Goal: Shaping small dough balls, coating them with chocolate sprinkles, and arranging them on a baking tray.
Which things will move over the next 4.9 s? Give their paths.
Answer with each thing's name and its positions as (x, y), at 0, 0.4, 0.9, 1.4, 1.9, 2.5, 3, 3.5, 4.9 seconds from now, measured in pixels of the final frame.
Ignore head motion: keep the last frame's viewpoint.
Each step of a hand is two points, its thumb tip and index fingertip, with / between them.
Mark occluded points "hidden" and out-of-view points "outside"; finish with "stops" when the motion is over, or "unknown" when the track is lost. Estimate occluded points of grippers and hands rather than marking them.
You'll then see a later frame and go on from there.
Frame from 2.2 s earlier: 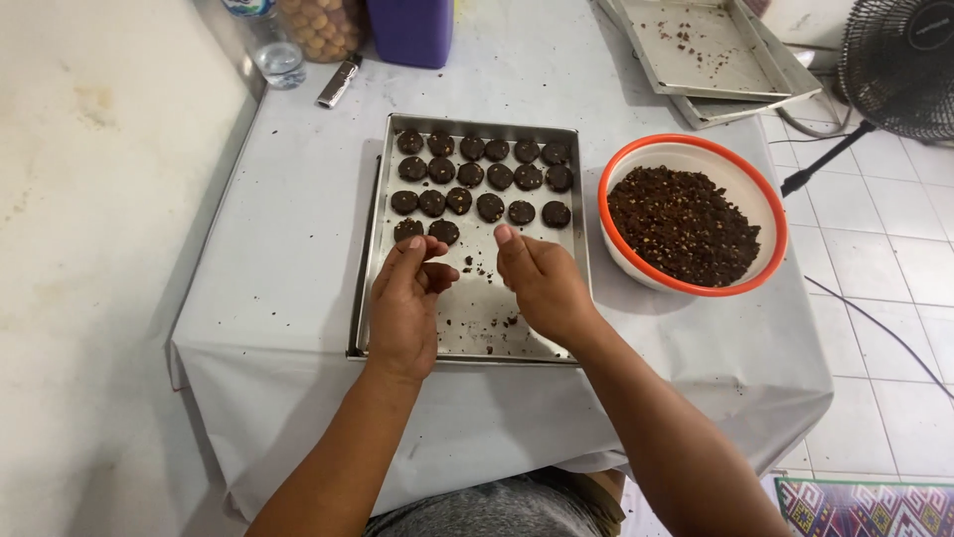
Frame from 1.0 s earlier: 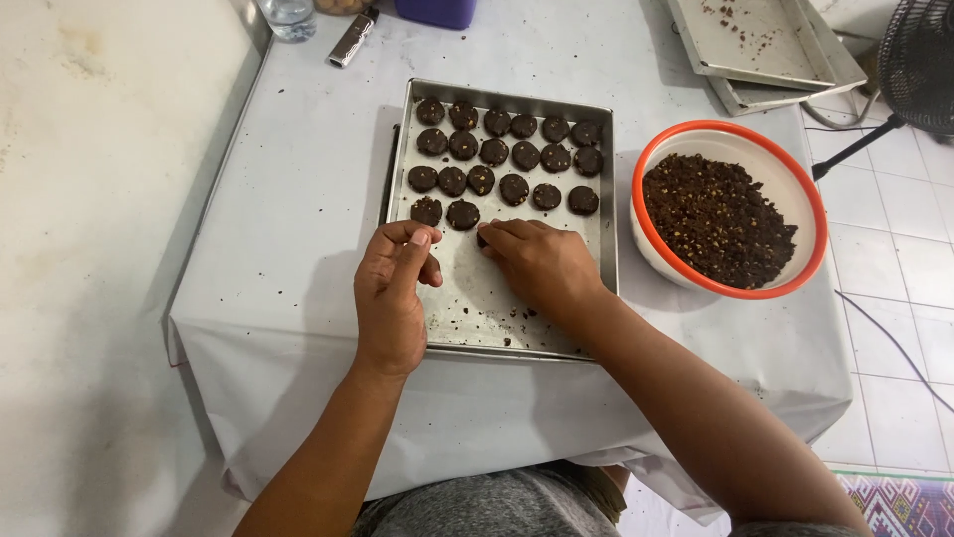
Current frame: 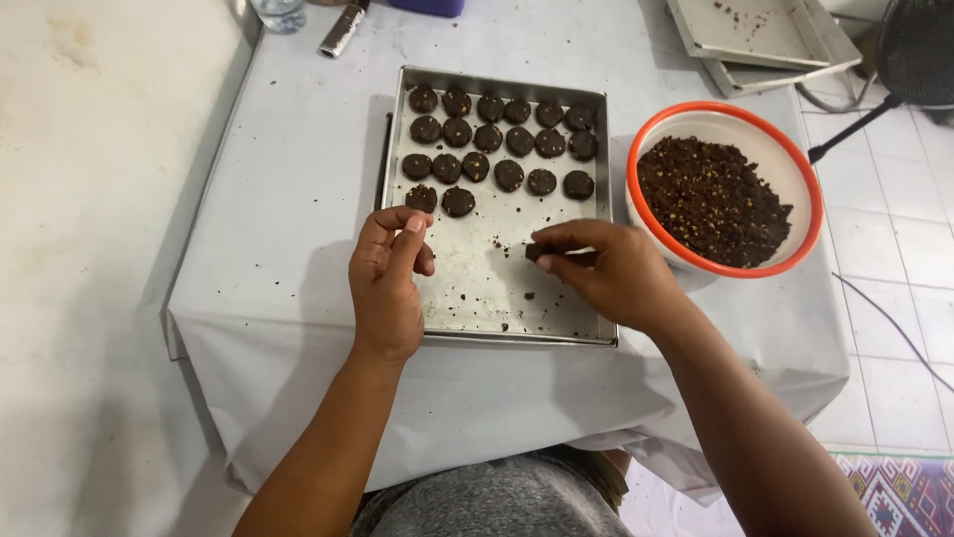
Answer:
chocolate nut dough cookie: (537, 252) (535, 257) (524, 253) (507, 252) (488, 251) (497, 280) (489, 270) (482, 260) hidden
left hand: (416, 222)/(421, 220) (420, 225)/(425, 221) (465, 231)/(467, 226) (409, 197)/(478, 236) (414, 189)/(472, 227) (432, 191)/(477, 253) (411, 190)/(468, 252) (409, 183)/(463, 232) (412, 202)/(479, 198)
right hand: (547, 261)/(539, 236) (540, 263)/(532, 251) (535, 249)/(520, 220) (491, 258)/(485, 248) (500, 273)/(503, 248) (503, 282)/(509, 276) (552, 261)/(553, 254) (538, 264)/(528, 251) (487, 315)/(470, 262)

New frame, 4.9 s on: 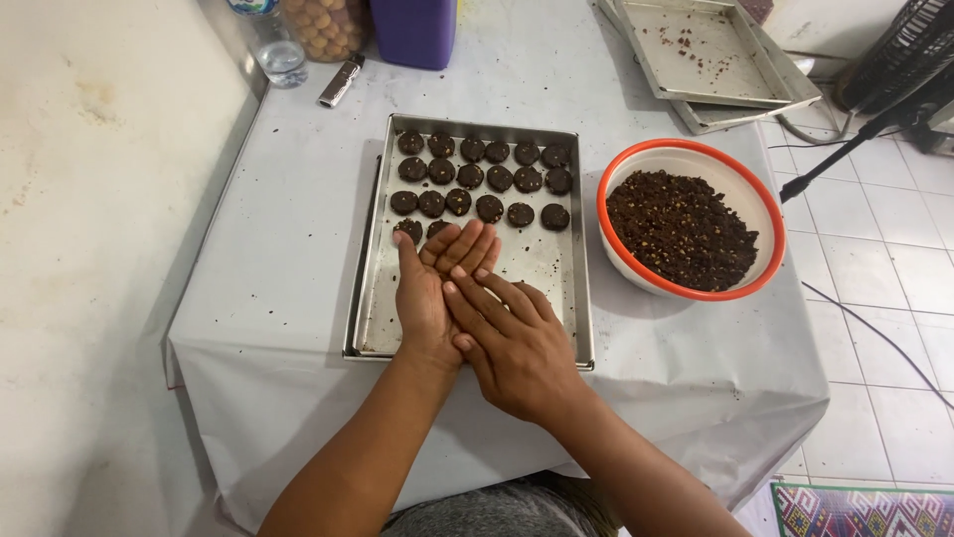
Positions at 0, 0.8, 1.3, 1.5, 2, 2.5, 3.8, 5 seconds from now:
left hand: (397, 234)/(459, 230) (423, 223)/(484, 249) (449, 191)/(500, 211) (443, 187)/(499, 198) (414, 184)/(490, 178) (444, 203)/(510, 222) (404, 187)/(473, 164) (394, 180)/(475, 156)
right hand: (460, 335)/(445, 287) (470, 311)/(469, 286) (486, 279)/(481, 252) (504, 267)/(473, 239) (481, 296)/(480, 237) (487, 309)/(476, 261) (463, 352)/(443, 277) (433, 317)/(430, 231)

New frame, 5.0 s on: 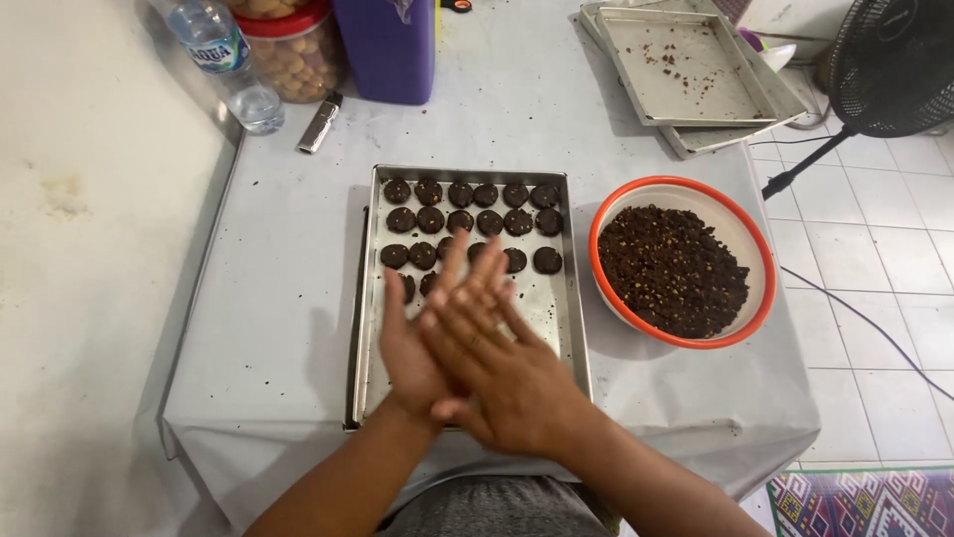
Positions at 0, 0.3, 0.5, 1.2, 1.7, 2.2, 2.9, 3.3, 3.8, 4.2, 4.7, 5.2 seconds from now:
chocolate nut dough cookie: hidden hidden hidden (460, 335) hidden hidden (472, 343) (468, 338) (462, 331) (463, 324) (465, 314) (499, 336)
left hand: (385, 267)/(465, 228) (364, 261)/(446, 208) (402, 263)/(468, 225) (408, 269)/(483, 231) (422, 268)/(495, 238) (409, 276)/(490, 234) (396, 279)/(476, 228) (412, 282)/(493, 238) (390, 270)/(470, 217) (392, 252)/(480, 194) (374, 227)/(490, 175) (437, 269)/(548, 224)
right hand: (434, 413)/(425, 317) (431, 420)/(420, 336) (466, 387)/(456, 322) (470, 406)/(462, 345) (484, 413)/(470, 350) (484, 408)/(471, 353) (485, 420)/(470, 368) (481, 420)/(475, 348) (475, 450)/(474, 341) (456, 404)/(460, 327) (527, 338)/(542, 305) (495, 348)/(513, 334)

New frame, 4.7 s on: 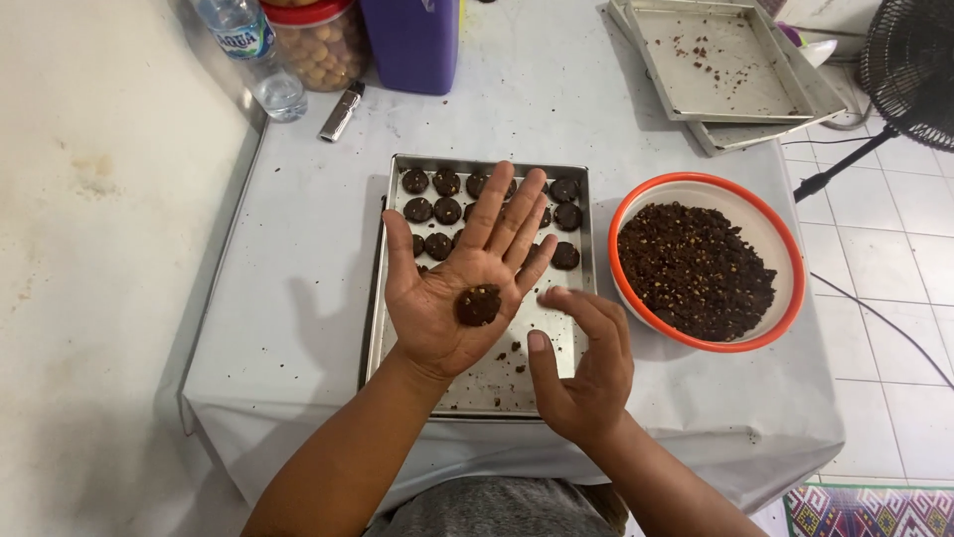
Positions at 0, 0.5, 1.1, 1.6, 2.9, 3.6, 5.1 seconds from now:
chocolate nut dough cookie: (477, 306) (511, 330) (516, 331) (509, 332) (503, 283) (485, 278) (489, 279)
left hand: (389, 214)/(508, 165) (450, 259)/(566, 217) (508, 337)/(508, 330) (495, 336)/(499, 327) (423, 326)/(423, 306) (424, 328)/(427, 313) (470, 351)/(476, 352)
right hand: (540, 332)/(556, 299) (506, 342)/(526, 328) (508, 343)/(526, 332) (502, 341)/(506, 339) (514, 297)/(519, 278) (486, 323)/(479, 284) (644, 283)/(627, 231)

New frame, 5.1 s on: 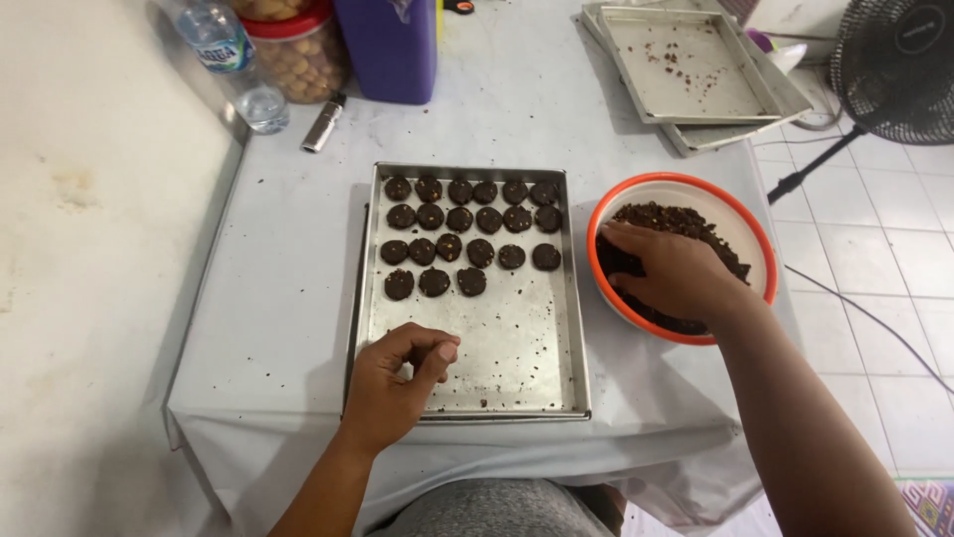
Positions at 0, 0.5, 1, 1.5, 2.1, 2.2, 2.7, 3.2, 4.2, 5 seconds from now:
left hand: (450, 350)/(456, 351) (446, 344)/(454, 347) (439, 346)/(448, 350) stops
right hand: (621, 279)/(603, 229) (617, 278)/(627, 272) (622, 263)/(623, 276) (613, 267)/(590, 259) (615, 255)/(609, 263) (615, 252)/(611, 266) (631, 250)/(610, 235) (609, 261)/(601, 254) (638, 288)/(629, 279) (705, 281)/(691, 279)

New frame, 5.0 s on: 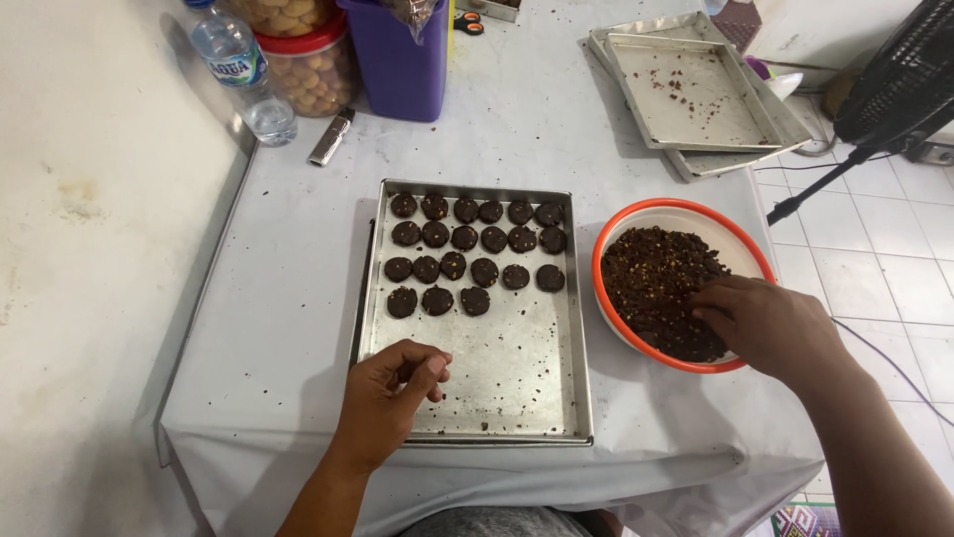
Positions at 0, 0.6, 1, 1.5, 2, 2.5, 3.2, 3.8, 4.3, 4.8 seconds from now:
lump of crumbly chocolate dough: hidden hidden hidden (719, 305) (725, 279) (731, 273) (739, 264) (728, 262) hidden hidden
right hand: (710, 308)/(695, 305) (713, 321)/(698, 297) (716, 317)/(694, 299) (714, 315)/(699, 293) (724, 258)/(716, 238) (744, 232)/(729, 249) (750, 239)/(739, 232) (740, 246)/(732, 242) (750, 241)/(725, 253) (695, 273)/(686, 247)

